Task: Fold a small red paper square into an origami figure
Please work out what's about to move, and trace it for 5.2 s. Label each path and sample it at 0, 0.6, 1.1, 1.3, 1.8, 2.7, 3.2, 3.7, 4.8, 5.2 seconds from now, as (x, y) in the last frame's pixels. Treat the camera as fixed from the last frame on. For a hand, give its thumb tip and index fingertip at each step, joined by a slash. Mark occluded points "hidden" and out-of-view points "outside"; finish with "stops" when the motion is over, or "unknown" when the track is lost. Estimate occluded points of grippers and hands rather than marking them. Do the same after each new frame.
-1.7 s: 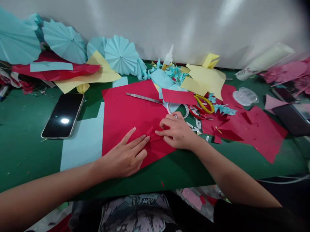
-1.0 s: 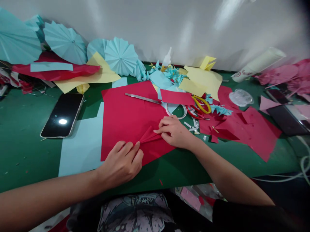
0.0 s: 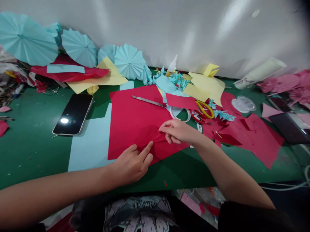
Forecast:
small red origami paper: (155, 137) (151, 131) stops
left hand: (146, 160)/(144, 161) (144, 151)/(141, 150) (144, 149)/(142, 147) (143, 147)/(143, 144) (144, 149)/(142, 148) (142, 145)/(139, 147) (141, 145)/(137, 148) (140, 144)/(135, 149) stops
right hand: (159, 129)/(160, 134) (154, 125)/(155, 126) (152, 126)/(154, 126) (153, 128)/(156, 126) (151, 126)/(151, 126) (152, 133)/(156, 133) (153, 132)/(157, 133) (152, 133)/(157, 133) (153, 132)/(157, 133) (152, 128)/(156, 132)

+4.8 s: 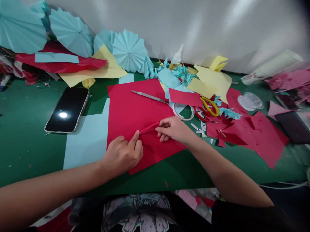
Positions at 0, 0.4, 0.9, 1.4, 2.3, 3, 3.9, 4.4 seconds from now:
small red origami paper: (150, 129) (150, 129) (150, 130) (151, 130) (155, 133) (155, 133) (156, 132) (157, 130)
left hand: (140, 144)/(134, 151) (141, 143)/(135, 149) (140, 143)/(135, 147) (140, 142)/(144, 131) (143, 150)/(150, 140) (142, 152)/(151, 142) (148, 151)/(152, 138) (147, 153)/(152, 138)
right hand: (154, 130)/(158, 132) (153, 126)/(158, 131) (155, 130)/(158, 133) (153, 128)/(160, 131) (158, 125)/(160, 128) (161, 127)/(162, 130) (157, 122)/(162, 126) (153, 130)/(160, 125)

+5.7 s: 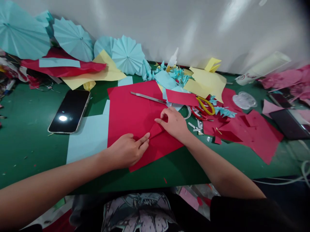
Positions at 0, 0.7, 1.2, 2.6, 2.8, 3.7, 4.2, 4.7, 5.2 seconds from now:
right hand: (156, 117)/(163, 118) (157, 132)/(159, 125) (155, 135)/(154, 132) (151, 126)/(156, 127) (149, 125)/(157, 126) (158, 126)/(160, 124) (159, 127)/(160, 126) (154, 126)/(154, 122) (154, 132)/(151, 133)

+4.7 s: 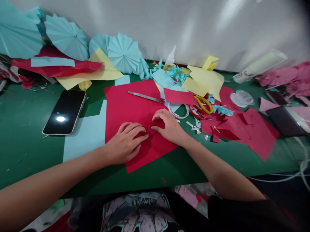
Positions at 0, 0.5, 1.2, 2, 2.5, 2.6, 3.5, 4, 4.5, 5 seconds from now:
left hand: (140, 143)/(149, 137) (141, 143)/(148, 139) (139, 142)/(146, 138) (139, 142)/(149, 134) (139, 141)/(147, 131) (139, 141)/(146, 131) (139, 140)/(146, 129) (141, 141)/(146, 135) (142, 145)/(147, 136) (142, 137)/(147, 131)
right hand: (152, 126)/(153, 122) (152, 132)/(149, 133) (156, 123)/(152, 119) (153, 125)/(153, 122) (152, 128)/(154, 123) (152, 128)/(154, 124) (155, 127)/(155, 126) (153, 127)/(156, 129) (152, 127)/(156, 128) (153, 136)/(154, 131)

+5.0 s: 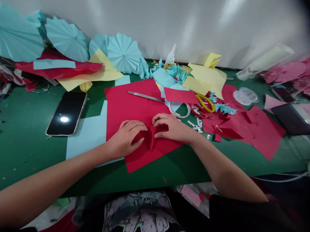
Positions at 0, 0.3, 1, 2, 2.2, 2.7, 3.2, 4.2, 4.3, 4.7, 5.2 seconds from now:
left hand: (143, 137)/(147, 131) (148, 141)/(153, 130) (144, 144)/(152, 139) (143, 144)/(151, 134) (143, 144)/(152, 135) (143, 143)/(150, 134) (143, 143)/(152, 137) (144, 145)/(155, 139) (144, 145)/(155, 138) (145, 145)/(152, 136) (144, 144)/(153, 139)
right hand: (153, 136)/(154, 131) (152, 131)/(154, 129) (159, 132)/(160, 131) (155, 128)/(156, 127) (154, 130)/(157, 128) (156, 129)/(156, 128) (158, 130)/(158, 130) (158, 130)/(157, 129) (157, 131)/(156, 128) (157, 134)/(154, 132) (157, 136)/(155, 136)

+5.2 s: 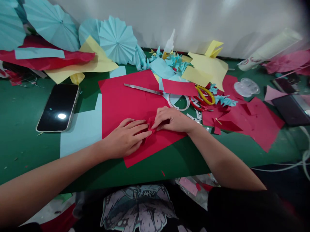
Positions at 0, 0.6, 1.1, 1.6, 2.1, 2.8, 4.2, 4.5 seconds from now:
right hand: (155, 130)/(153, 130) (160, 129)/(156, 131) (156, 128)/(158, 128) (155, 126)/(157, 124) (155, 127)/(158, 125) (155, 130)/(156, 128) (156, 128)/(158, 128) (157, 129)/(159, 130)

